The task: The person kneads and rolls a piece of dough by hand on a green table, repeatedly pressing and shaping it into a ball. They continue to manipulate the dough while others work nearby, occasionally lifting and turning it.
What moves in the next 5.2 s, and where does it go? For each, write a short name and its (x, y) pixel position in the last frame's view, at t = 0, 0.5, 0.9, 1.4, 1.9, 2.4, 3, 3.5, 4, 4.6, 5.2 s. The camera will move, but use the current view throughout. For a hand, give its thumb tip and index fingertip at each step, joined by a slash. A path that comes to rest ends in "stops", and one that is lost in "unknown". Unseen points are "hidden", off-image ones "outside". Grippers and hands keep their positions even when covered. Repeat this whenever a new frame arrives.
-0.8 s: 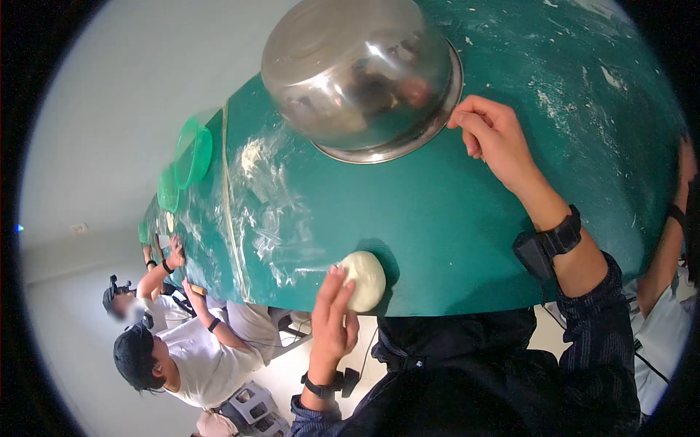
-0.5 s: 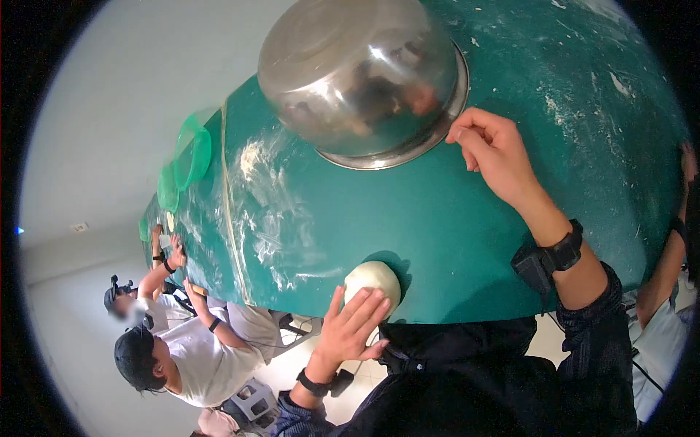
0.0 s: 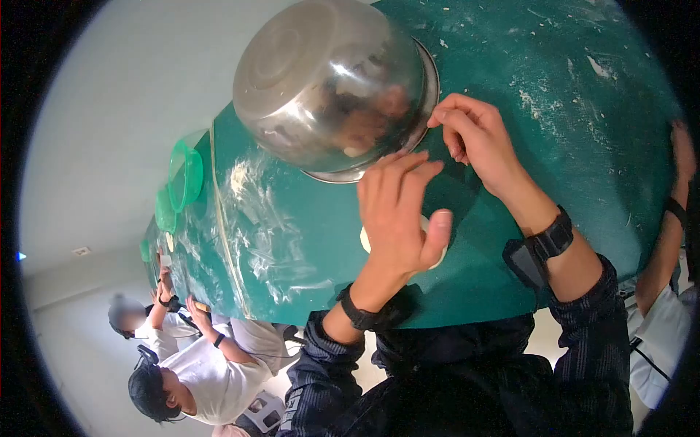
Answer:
pale dough ball: (405, 241) (393, 285) (394, 309) (419, 246) (385, 281) (344, 291) (383, 243) (363, 300) (412, 294) (417, 245) (374, 306)
left hand: (456, 222)/(431, 157) (412, 305)/(388, 276) (401, 334)/(399, 333) (437, 165)/(427, 163) (408, 300)/(384, 276) (384, 329)/(384, 285) (429, 220)/(406, 189) (369, 323)/(328, 298) (466, 324)/(467, 280) (444, 250)/(454, 216) (392, 327)/(355, 300)
right hand: (438, 113)/(432, 128) (431, 126)/(427, 141) (424, 134)/(421, 146) (426, 126)/(424, 139) (429, 131)/(428, 144) (420, 139)/(419, 149) (423, 141)/(424, 149) (419, 149)/(422, 157) (422, 140)/(423, 147) (438, 118)/(434, 134) (427, 139)/(426, 149)

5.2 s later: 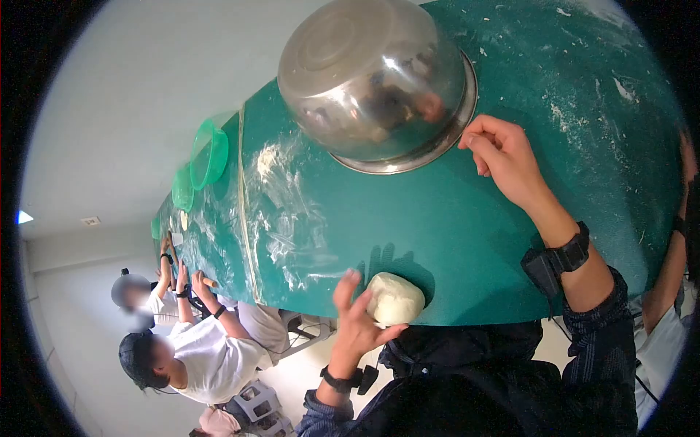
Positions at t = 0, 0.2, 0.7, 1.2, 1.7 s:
pale dough ball: (394, 299) (414, 304) (451, 235) (442, 263) (387, 278)
left hand: (408, 323)/(377, 291) (437, 336)/(416, 293) (502, 235)/(497, 196) (463, 284)/(466, 252) (397, 318)/(373, 284)
right hand: (465, 139)/(463, 148) (463, 141)/(460, 151) (474, 124)/(468, 135) (467, 132)/(465, 145) (460, 137)/(458, 149)

